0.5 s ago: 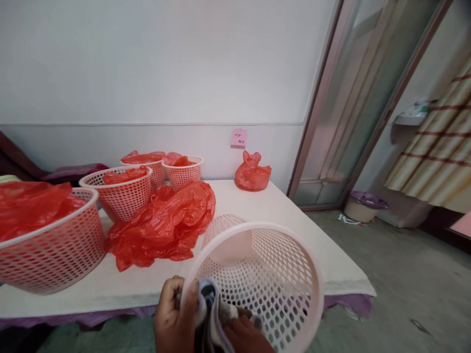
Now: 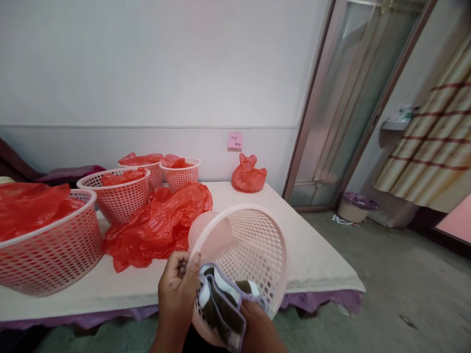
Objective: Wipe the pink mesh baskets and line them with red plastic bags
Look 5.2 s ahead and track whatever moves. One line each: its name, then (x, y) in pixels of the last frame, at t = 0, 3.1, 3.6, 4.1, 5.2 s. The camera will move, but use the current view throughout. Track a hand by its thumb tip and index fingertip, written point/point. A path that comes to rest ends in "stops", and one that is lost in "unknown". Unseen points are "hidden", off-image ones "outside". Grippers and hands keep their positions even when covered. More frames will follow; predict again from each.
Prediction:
pink mesh basket: (237, 267) hidden (244, 278) (243, 277) (252, 284)
striped cleaning cloth: (223, 304) hidden (231, 247) (227, 256) (233, 263)

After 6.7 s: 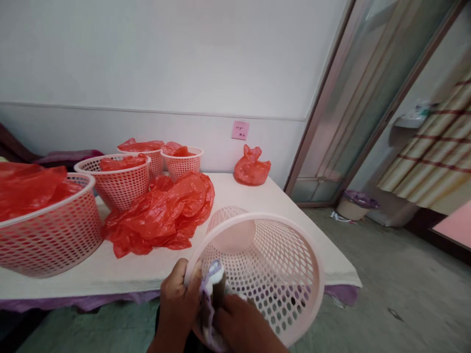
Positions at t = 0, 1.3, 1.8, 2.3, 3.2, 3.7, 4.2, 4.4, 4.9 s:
pink mesh basket: (252, 275) (235, 273) (231, 282) (229, 282) (231, 285) stops
striped cleaning cloth: (214, 299) (200, 278) hidden hidden (221, 281) (217, 284) (199, 302) (203, 296) (198, 321)
left hand: (198, 261)/(193, 279) (180, 278)/(175, 299) (175, 292)/(168, 313) (175, 259)/(162, 281) (168, 288)/(168, 312) unknown
right hand: (216, 326)/(215, 319) (201, 277)/(191, 258) unknown

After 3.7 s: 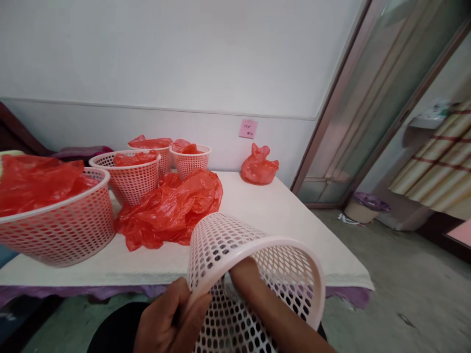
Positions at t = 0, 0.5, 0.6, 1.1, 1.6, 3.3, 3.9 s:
striped cleaning cloth: (229, 280) (212, 296) (216, 291) (212, 315) hidden hidden (218, 305)
right hand: (226, 259)/(220, 250) (216, 308)/(212, 306) (226, 300)/(222, 301) (215, 339)/(211, 334) unknown

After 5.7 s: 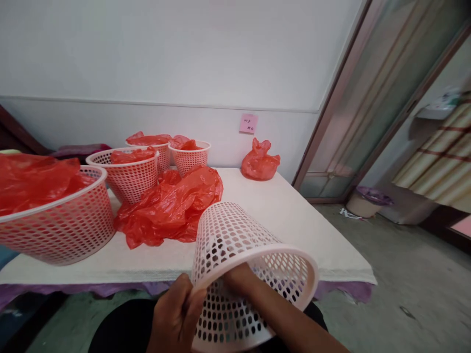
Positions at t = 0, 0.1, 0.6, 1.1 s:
pink mesh basket: (249, 277) (246, 275) (242, 260) (235, 267)
striped cleaning cloth: hidden (212, 285) (218, 291) (223, 296)
left hand: (195, 289)/(190, 304) (193, 283)/(187, 299) (190, 244)/(182, 267) (180, 278)/(177, 298)

